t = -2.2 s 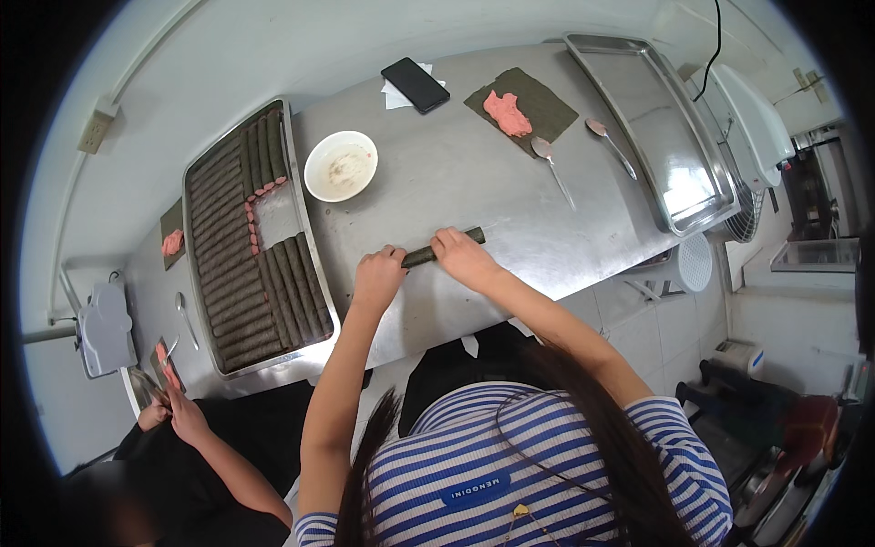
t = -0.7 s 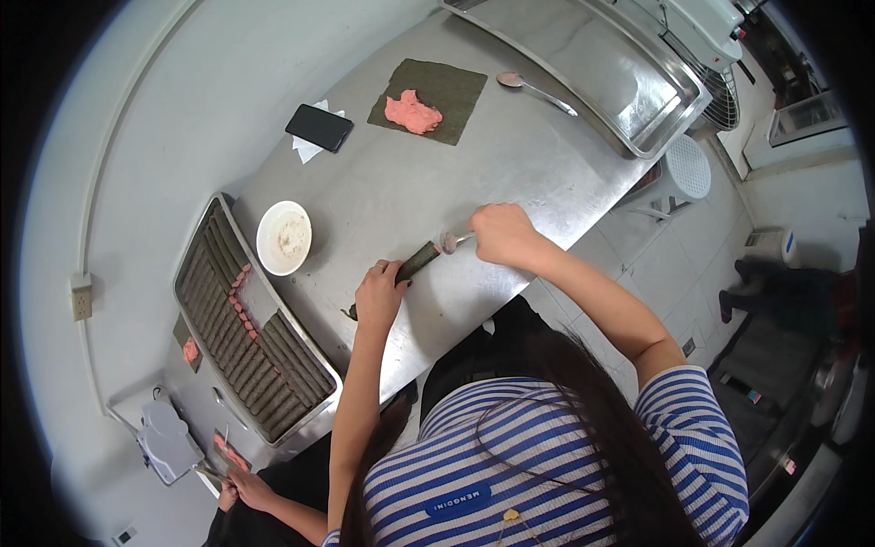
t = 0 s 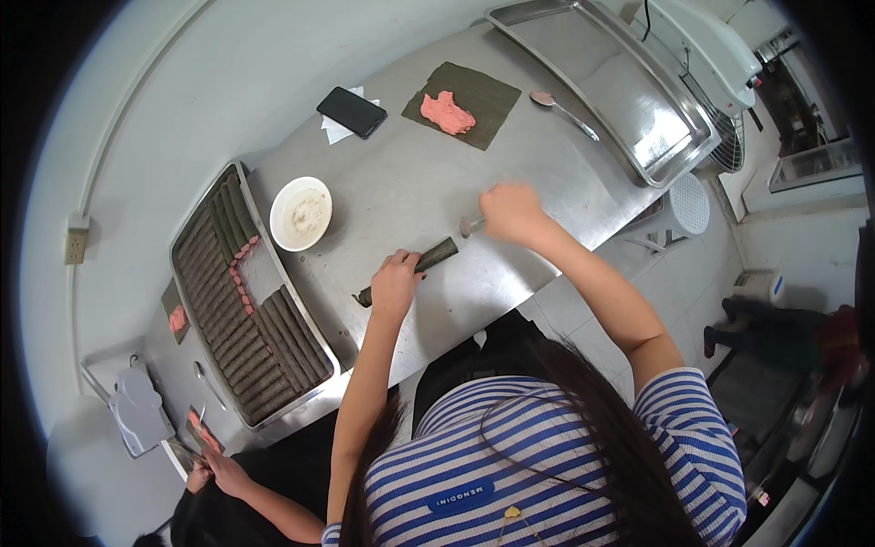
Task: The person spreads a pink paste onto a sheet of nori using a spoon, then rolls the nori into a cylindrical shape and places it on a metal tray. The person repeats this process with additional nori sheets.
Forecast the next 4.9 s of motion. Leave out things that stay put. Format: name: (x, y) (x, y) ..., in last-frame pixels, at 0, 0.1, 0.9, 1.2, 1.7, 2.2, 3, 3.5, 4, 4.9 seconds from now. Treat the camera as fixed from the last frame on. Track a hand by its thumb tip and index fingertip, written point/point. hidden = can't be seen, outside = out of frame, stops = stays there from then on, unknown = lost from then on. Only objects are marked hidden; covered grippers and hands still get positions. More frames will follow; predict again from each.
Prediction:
filled nori roll: (409, 269) (411, 271) (432, 252) (433, 251) (433, 252) (430, 258) (405, 276) (404, 276) (405, 276) (437, 272)
metal spoon: (483, 222) (473, 226) (337, 295) (339, 290) (337, 290) (349, 243) (509, 155) stops
left hand: (422, 276)/(417, 258) (423, 276)/(419, 259) (441, 249)/(443, 246) (441, 250)/(442, 245) (441, 251)/(441, 246) (439, 257)/(437, 245) (387, 306)/(374, 282) (384, 301)/(377, 291) (385, 298)/(381, 283) (418, 297)/(412, 285)
right hand: (497, 221)/(493, 215) (492, 220)/(486, 217) (337, 276)/(341, 274) (335, 272)/(337, 269) (330, 272)/(334, 268) (361, 210)/(355, 226) (456, 213)/(444, 197) (432, 268)/(426, 262) (427, 271)/(422, 266) (481, 251)/(475, 246)

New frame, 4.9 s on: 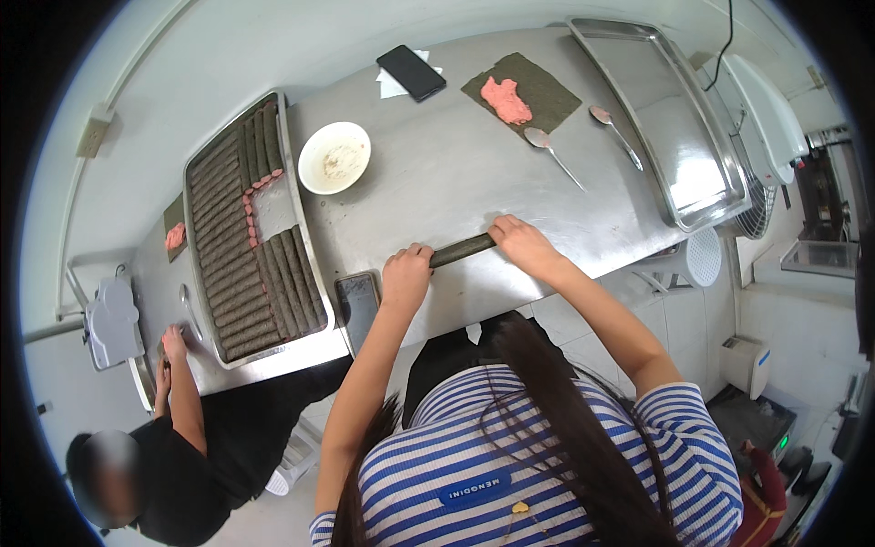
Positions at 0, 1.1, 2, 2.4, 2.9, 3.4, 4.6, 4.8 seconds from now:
filled nori roll: (455, 252) (466, 264) (474, 266) (474, 261) stops
left hand: (430, 271)/(426, 258) (450, 290)/(441, 282) (461, 288)/(454, 277) (457, 280)/(453, 273) (456, 277)/(454, 272) (456, 277)/(455, 272) (458, 284)/(451, 273) (454, 285)/(449, 274)
right hand: (504, 242)/(499, 235) (480, 271)/(460, 265) stops

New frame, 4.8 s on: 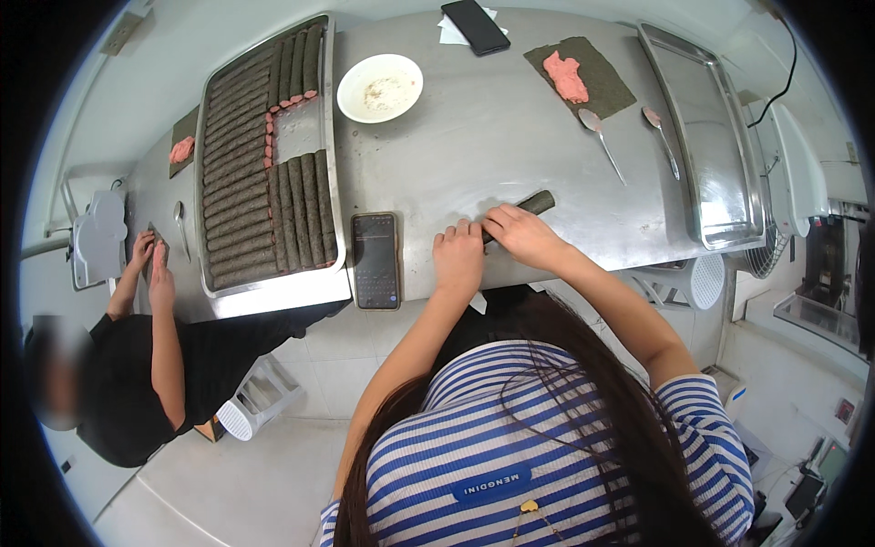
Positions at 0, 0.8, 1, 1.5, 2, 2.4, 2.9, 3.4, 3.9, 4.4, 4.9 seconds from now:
filled nori roll: (496, 224) (497, 227) (495, 230) (500, 257) (507, 267) (486, 274) (467, 250) (470, 247) (477, 245) (477, 251) (496, 270)
left hand: (475, 246)/(472, 233) (471, 252)/(466, 240) (475, 258)/(467, 245) (452, 305)/(438, 312) (499, 305)/(482, 295) (477, 303)/(464, 285) (453, 271)/(443, 255) (455, 267)/(449, 243) (457, 268)/(455, 249) (464, 272)/(455, 260) (480, 307)/(470, 306)
right hand: (503, 236)/(493, 226) (544, 211)/(532, 201) (519, 229)/(505, 223) (518, 250)/(499, 250) (520, 269)/(506, 266) (510, 272)/(493, 261) (495, 253)/(481, 240) (492, 253)/(478, 240) (514, 243)/(498, 230) (496, 255)/(479, 246) (507, 274)/(491, 272)

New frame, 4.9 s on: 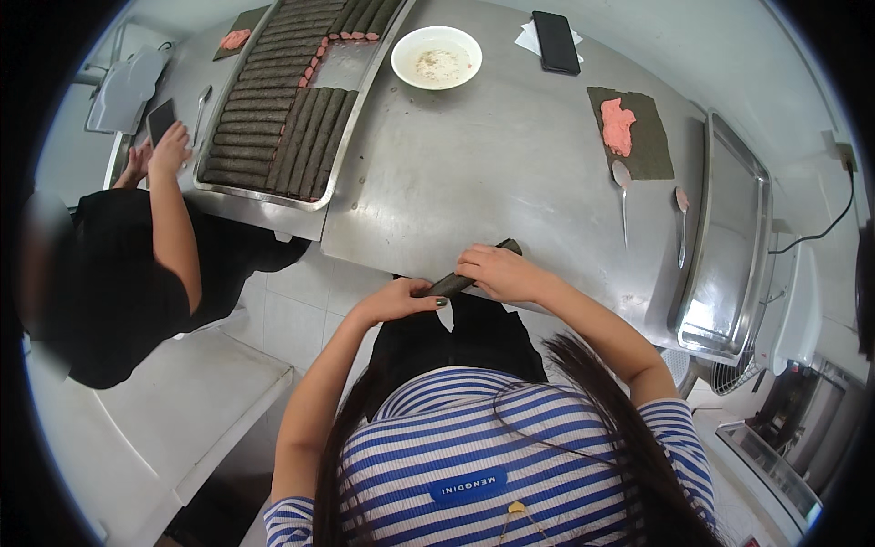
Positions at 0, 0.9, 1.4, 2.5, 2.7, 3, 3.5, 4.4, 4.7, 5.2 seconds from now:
filled nori roll: (469, 275) (418, 249) (386, 36) (401, 1) stops
left hand: (438, 303)/(430, 299) (402, 263)/(402, 243) (349, 85)/(359, 74) (399, 38)/(411, 35) (403, 40)/(412, 37) (403, 52)/(408, 44) (398, 57)/(404, 39) (389, 58)/(400, 41) (390, 59)/(400, 40) (403, 70)/(407, 62)
right hand: (477, 283)/(463, 274) (449, 263)/(441, 242) (403, 49)/(411, 43) (424, 5)/(434, 8) (424, 5)/(435, 8) (422, 6)/(435, 9) (414, 8)/(424, 10) (427, 14)/(431, 13) (427, 18)/(431, 14) (427, 18)/(430, 5)

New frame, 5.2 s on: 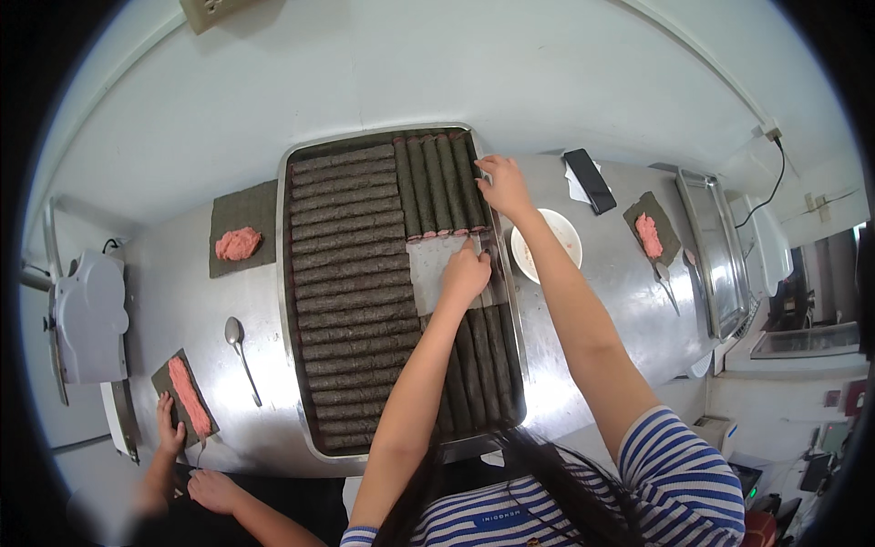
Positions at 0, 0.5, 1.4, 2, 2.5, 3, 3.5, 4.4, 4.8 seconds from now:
metal tray of nori rolls: (395, 287) (395, 287) (395, 287) (395, 287) (395, 287) (395, 287) (395, 297) (383, 306) (390, 309)
left hand: (481, 253)/(469, 239) (464, 265)/(459, 251) (453, 318)/(449, 299) (498, 315)/(498, 293) (607, 347)/(608, 329) (554, 412)/(545, 395) (421, 413)/(419, 411) (426, 456)/(426, 463) (414, 474)/(420, 474)
right hand: (477, 185)/(473, 168) (473, 161)/(466, 150) (453, 149)/(457, 148) (579, 189)/(578, 175) (667, 316)/(672, 302) (615, 375)/(608, 371) (563, 337)/(552, 332) (397, 152)/(399, 151) (387, 167)/(388, 172)

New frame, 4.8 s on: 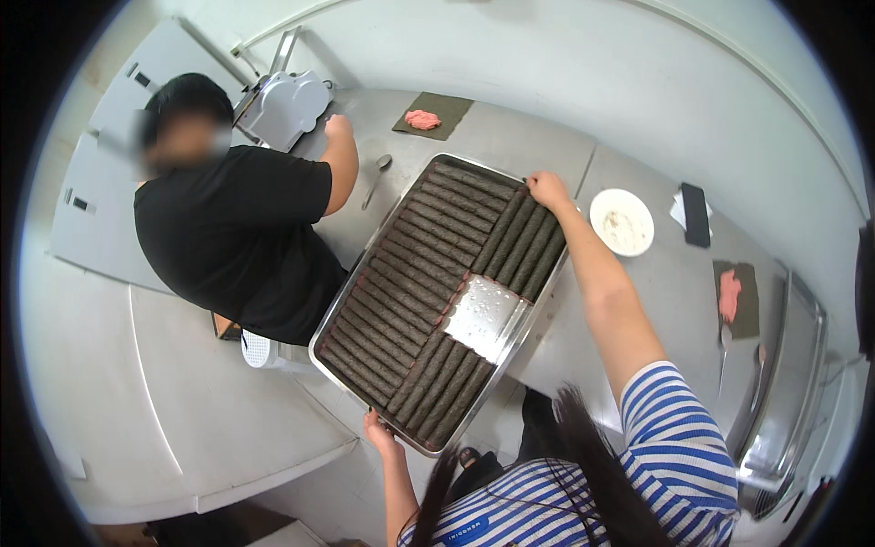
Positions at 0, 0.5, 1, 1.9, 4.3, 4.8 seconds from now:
metal tray of nori rolls: (440, 298) (453, 298) (463, 309) (460, 307) hidden hidden
left hand: (372, 408)/(375, 412) (358, 406)/(369, 396) (343, 389)/(355, 388) (365, 380)/(373, 379) (380, 381)/(382, 375) outside/(622, 530)
right hand: (526, 180)/(529, 183) (514, 195)/(523, 202) (556, 249)/(562, 256) (576, 236)/(580, 238) (544, 502)/(557, 495) unknown

